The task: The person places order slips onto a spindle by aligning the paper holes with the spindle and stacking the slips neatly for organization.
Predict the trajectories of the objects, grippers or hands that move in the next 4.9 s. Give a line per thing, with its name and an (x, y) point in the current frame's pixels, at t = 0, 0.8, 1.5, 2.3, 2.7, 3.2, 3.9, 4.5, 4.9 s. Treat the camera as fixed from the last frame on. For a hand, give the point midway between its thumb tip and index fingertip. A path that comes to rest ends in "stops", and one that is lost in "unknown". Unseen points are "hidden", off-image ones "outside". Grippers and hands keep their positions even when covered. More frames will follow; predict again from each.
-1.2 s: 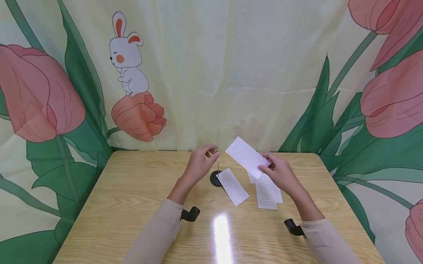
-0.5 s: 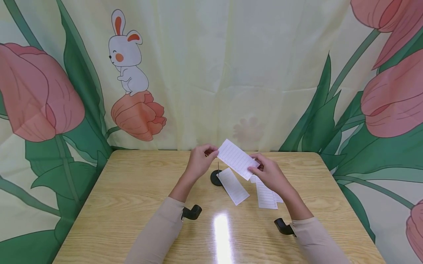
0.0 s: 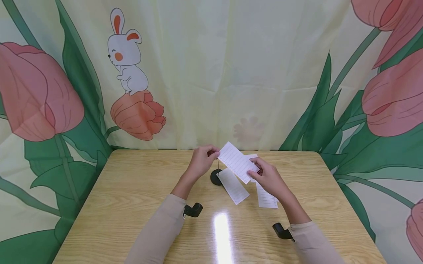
white lined order slip: (238, 162) (237, 165) (238, 166) (237, 168) (237, 171) (235, 176) (233, 182) (232, 185) (233, 186)
left hand: (222, 154) (221, 157) (222, 158) (222, 159) (222, 162) (221, 166) (221, 171) stops
right hand: (250, 169) (250, 170) (251, 171) (250, 173) (250, 176) (246, 182) (243, 189) (243, 192) (243, 193)

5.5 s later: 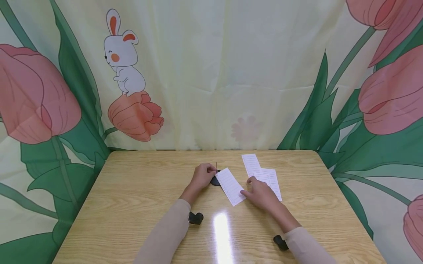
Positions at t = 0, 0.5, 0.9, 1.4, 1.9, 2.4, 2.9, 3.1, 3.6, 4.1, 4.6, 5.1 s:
white lined order slip: (263, 177) (263, 177) (263, 177) (265, 188) (266, 189) (267, 190) (267, 191) (267, 192) (268, 192) (269, 193) (273, 190) (275, 183)
right hand: (247, 188) (262, 186) (270, 190) (273, 197) (276, 197) (281, 193) (280, 194) (280, 194) (281, 195) (282, 194) (284, 190) (286, 184)

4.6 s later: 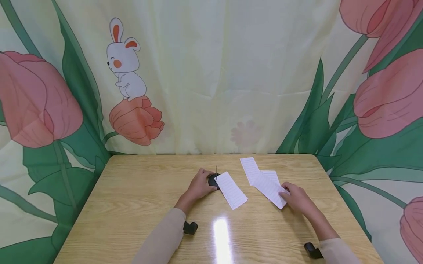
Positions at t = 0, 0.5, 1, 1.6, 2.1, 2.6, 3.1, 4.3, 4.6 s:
white lined order slip: (271, 191) (272, 183) (268, 175) (262, 167) (252, 161) (244, 162) (247, 173) (246, 187) (242, 183)
left hand: (218, 181) (218, 181) (217, 180) (213, 172) (214, 160) (220, 156) (219, 157) (234, 167) (234, 171)
right hand: (283, 193) (285, 187) (280, 179) (275, 170) (265, 163) (257, 164) (259, 173) (253, 176) (249, 174)

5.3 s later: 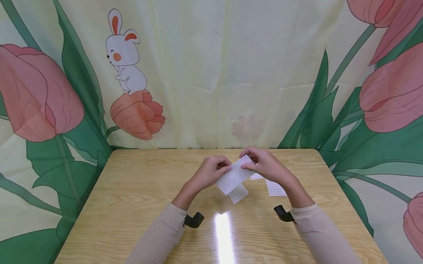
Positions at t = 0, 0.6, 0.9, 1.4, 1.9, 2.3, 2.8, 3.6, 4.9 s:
white lined order slip: (236, 174) (235, 166) (234, 166) (236, 168) (235, 173) (233, 168) (236, 165) (236, 162) (236, 160)
left hand: (234, 169) (232, 163) (229, 163) (230, 171) (223, 158) (221, 154) (220, 154) (219, 158) (219, 159)
right hand: (243, 163) (244, 162) (245, 157) (242, 155) (236, 157) (234, 157) (236, 155) stops

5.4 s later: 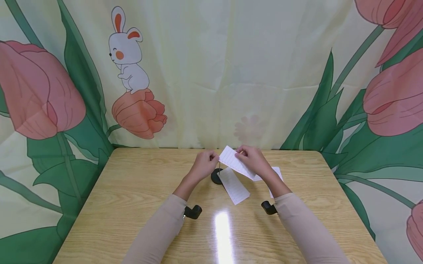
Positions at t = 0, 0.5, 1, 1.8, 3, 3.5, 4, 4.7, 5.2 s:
white lined order slip: (237, 163) (236, 164) (235, 167) (233, 183) (233, 186) stops
white lined order slip: (277, 173) (277, 173) (277, 173) (277, 173) (277, 173) (277, 173) (277, 173) (277, 184) (280, 186)
left hand: (220, 161) (220, 161) (220, 163) (220, 170) (219, 172) (216, 172) (218, 174) (219, 176) (220, 177)
right hand: (238, 155) (238, 156) (238, 159) (236, 177) (245, 179) (270, 177) (285, 183) (286, 191) (290, 190)

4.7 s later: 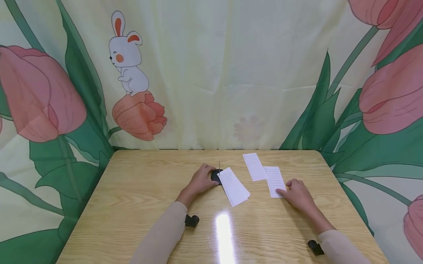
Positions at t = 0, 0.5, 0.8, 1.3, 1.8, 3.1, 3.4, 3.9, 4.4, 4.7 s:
white lined order slip: (276, 182) (278, 183) (277, 183) (277, 183) (278, 183) (287, 176) (288, 170) (285, 162) (277, 155) (270, 154)
right hand: (286, 190) (289, 189) (291, 188) (290, 190) (292, 190) (305, 180) (306, 174) (303, 165) (295, 159) (288, 156)

